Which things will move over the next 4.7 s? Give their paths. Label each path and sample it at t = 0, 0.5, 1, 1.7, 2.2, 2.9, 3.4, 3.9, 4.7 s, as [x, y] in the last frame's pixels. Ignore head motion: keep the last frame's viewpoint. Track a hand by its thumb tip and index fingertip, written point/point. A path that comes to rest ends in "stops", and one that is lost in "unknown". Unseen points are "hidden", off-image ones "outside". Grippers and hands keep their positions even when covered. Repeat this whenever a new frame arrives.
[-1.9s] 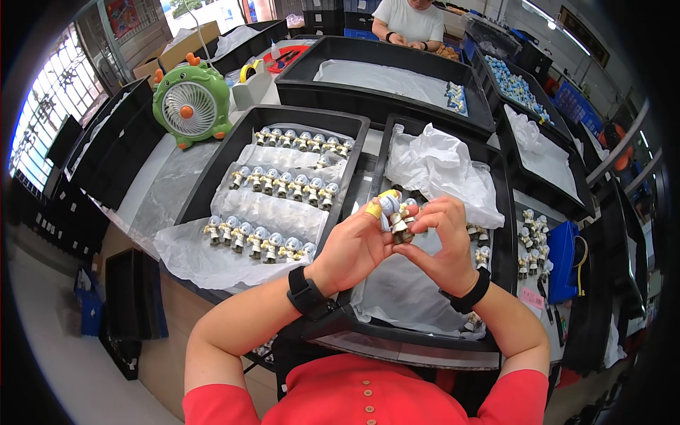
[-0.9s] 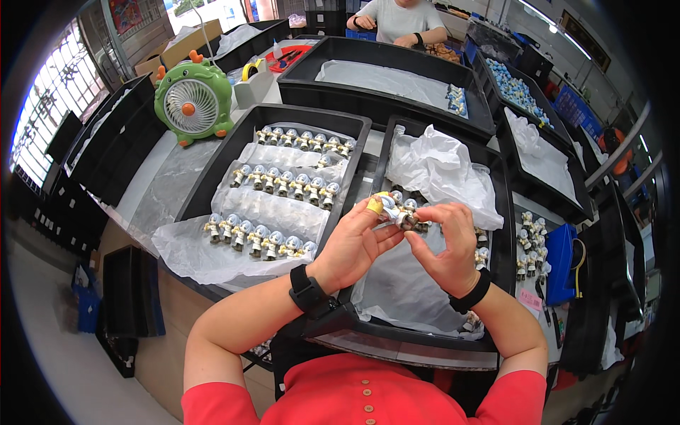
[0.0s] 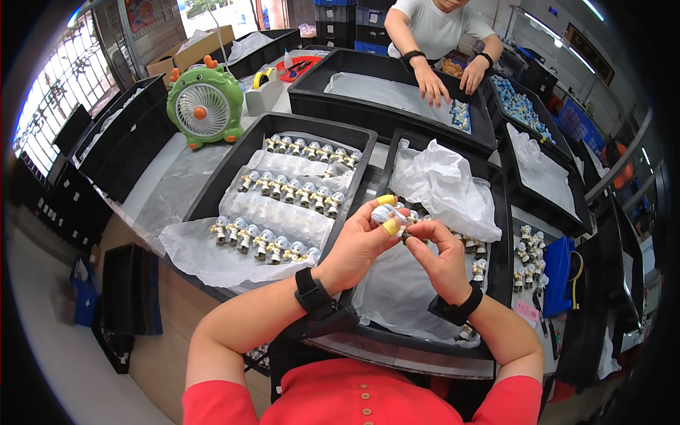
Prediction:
blue-haired figurine in white: [391, 220] [316, 185] [258, 233] [264, 275] [271, 286] [278, 289] [271, 298] [271, 298] hidden
white tissue paper sheet: [223, 262] [223, 262] [211, 252] [249, 248] [252, 247] [222, 252] stops
left hand: [392, 218]/[394, 198] [323, 192]/[319, 156] [266, 244]/[254, 200] [272, 285]/[267, 267] [272, 276]/[262, 271] [271, 284]/[262, 282] [292, 293]/[285, 282] [272, 285]/[275, 282] [238, 292]/[253, 292]
right hand: [410, 240]/[411, 231] [369, 276]/[369, 257] [289, 288]/[279, 253] [301, 231]/[306, 228] [306, 241]/[308, 238] [336, 228]/[336, 214] [461, 267]/[460, 254] [477, 308]/[476, 288] [280, 289]/[275, 283]

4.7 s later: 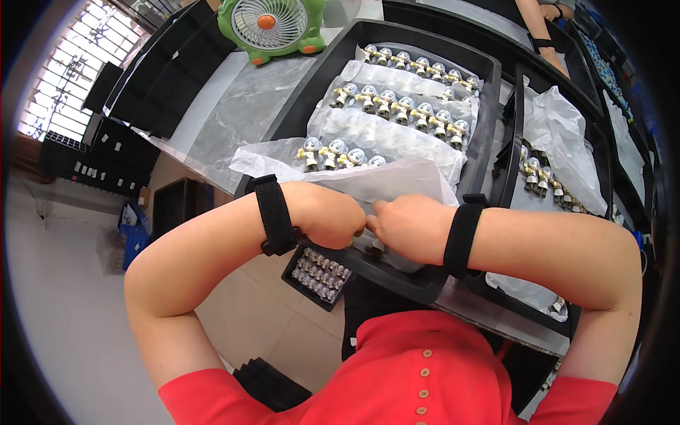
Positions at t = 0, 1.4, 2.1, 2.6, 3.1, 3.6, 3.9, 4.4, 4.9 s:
blue-haired figurine in white: hidden hidden hidden hidden [375, 229] [383, 233] [386, 234] [391, 234] hidden
left hand: [337, 237]/[352, 234] [354, 265]/[349, 245] [350, 276]/[349, 247] [349, 281]/[350, 249] [350, 279]/[355, 247] [365, 289]/[360, 255] [369, 290]/[367, 256] [371, 286]/[367, 250] [481, 348]/[508, 302]
right hand: [390, 233]/[382, 224] [389, 235]/[388, 232] [393, 241]/[390, 238] [401, 233]/[393, 225] [394, 220]/[383, 212] [391, 220]/[378, 217] [390, 229]/[387, 227] [478, 232]/[455, 226] [573, 270]/[570, 261]

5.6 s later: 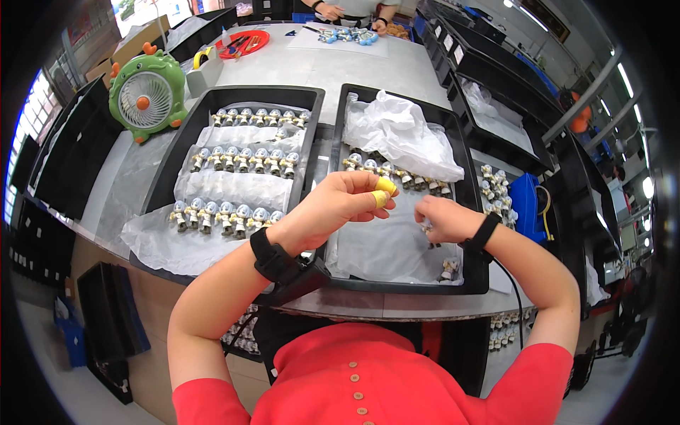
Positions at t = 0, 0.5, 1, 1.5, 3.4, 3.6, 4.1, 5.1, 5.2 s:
blue-haired figurine in white: [430, 231] [367, 180] [362, 179] [362, 177] [364, 179] [364, 179] [359, 191] stops
left hand: [384, 194]/[392, 191] [372, 194]/[367, 162] [360, 189]/[356, 161] [357, 184]/[356, 156] [348, 177]/[359, 165] [348, 176]/[358, 163] [367, 190]/[362, 166] [340, 170]/[374, 164] [341, 171]/[374, 163]
right hand: [430, 234]/[420, 217] [372, 197]/[369, 154] [364, 212]/[368, 146] [365, 211]/[373, 146] [364, 211]/[381, 137] [362, 213]/[379, 138] [364, 211]/[366, 159] [357, 227]/[380, 143] [357, 228]/[381, 143]

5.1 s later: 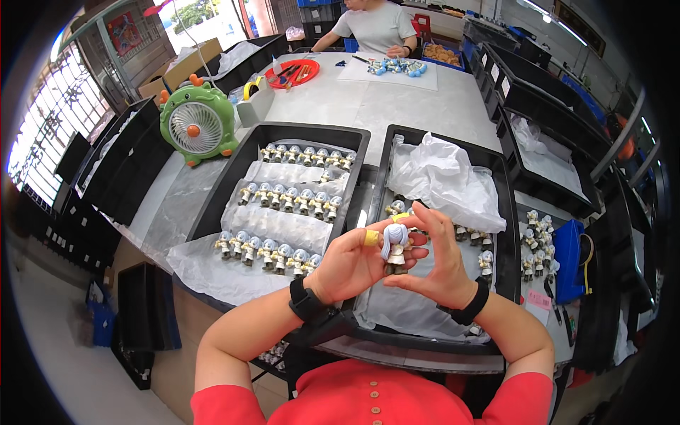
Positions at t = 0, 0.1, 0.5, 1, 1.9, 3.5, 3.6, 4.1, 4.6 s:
blue-haired figurine in white: [395, 248] [395, 248] [394, 244] [398, 245] [245, 287] [263, 297] [261, 302] [261, 302] hidden
white tissue paper sheet: [229, 277] [229, 277] [229, 277] [229, 277] [218, 272] [262, 260] [262, 260] [274, 289] [229, 272]
left hand: [376, 227]/[413, 220] [377, 228]/[412, 219] [382, 231]/[408, 206] [403, 261]/[405, 212] [261, 293]/[252, 258] [261, 292]/[246, 295] [256, 290]/[247, 283] [259, 293]/[275, 287] [292, 311]/[309, 291]
right hand: [390, 282]/[416, 203] [389, 283]/[417, 203] [391, 276]/[405, 222] [398, 260]/[403, 217] [303, 286]/[302, 279] [420, 240]/[417, 225] [453, 246]/[452, 231] [474, 288]/[471, 263] [478, 308]/[474, 286]

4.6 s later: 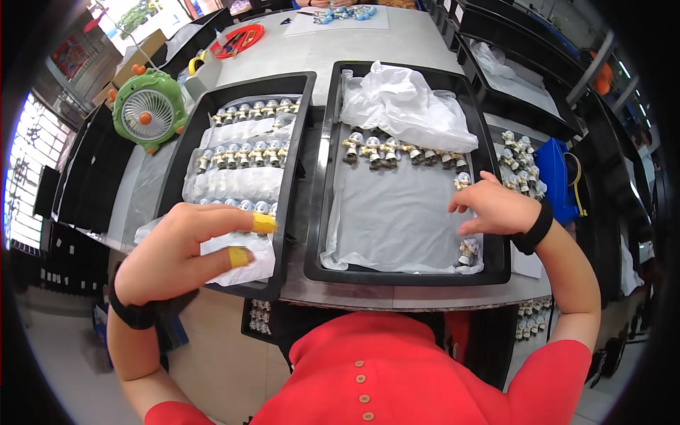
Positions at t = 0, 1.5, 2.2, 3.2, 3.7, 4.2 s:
blue-haired figurine in white: [466, 252] [365, 150] [350, 158] [356, 164] [356, 160] [348, 175]
left hand: [241, 261]/[257, 236] [349, 173]/[351, 148] [355, 178]/[345, 142] [341, 158]/[348, 141] [334, 156]/[348, 141] [356, 179]/[366, 157]
right hand: [463, 237]/[455, 213] [368, 163]/[357, 131] [365, 174]/[353, 136] [362, 166]/[352, 135] [355, 201]/[351, 133] [354, 205]/[341, 135]

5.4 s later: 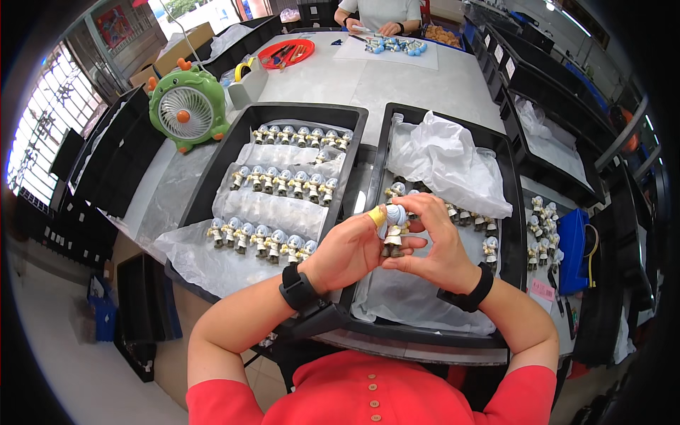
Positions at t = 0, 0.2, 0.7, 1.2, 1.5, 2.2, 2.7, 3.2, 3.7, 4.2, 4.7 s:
blue-haired figurine in white: [394, 228] [394, 228] [393, 226] [389, 226] [387, 222] [397, 223] [200, 275] [244, 290] [239, 271] [245, 273] [242, 277]
white tissue paper sheet: [220, 265] [220, 265] [220, 265] [220, 265] [220, 265] [220, 265] [220, 265] [247, 260] [253, 248] [258, 238] [256, 254]
left hand: [377, 204]/[412, 209] [376, 200]/[411, 207] [375, 199]/[411, 205] [389, 226]/[409, 201] [394, 235]/[398, 194] [398, 242]/[401, 192] [216, 285]/[224, 254] [251, 309]/[254, 287] [244, 275]/[249, 257] [237, 265]/[243, 238] [237, 276]/[236, 270]
right hand: [386, 266]/[396, 203] [388, 264]/[396, 202] [389, 262]/[396, 199] [391, 260]/[397, 204] [397, 250]/[402, 211] [406, 230]/[412, 206] [355, 298]/[346, 282] [305, 240]/[306, 243] [308, 230]/[309, 234] [310, 229]/[312, 232] [452, 196]/[451, 191]

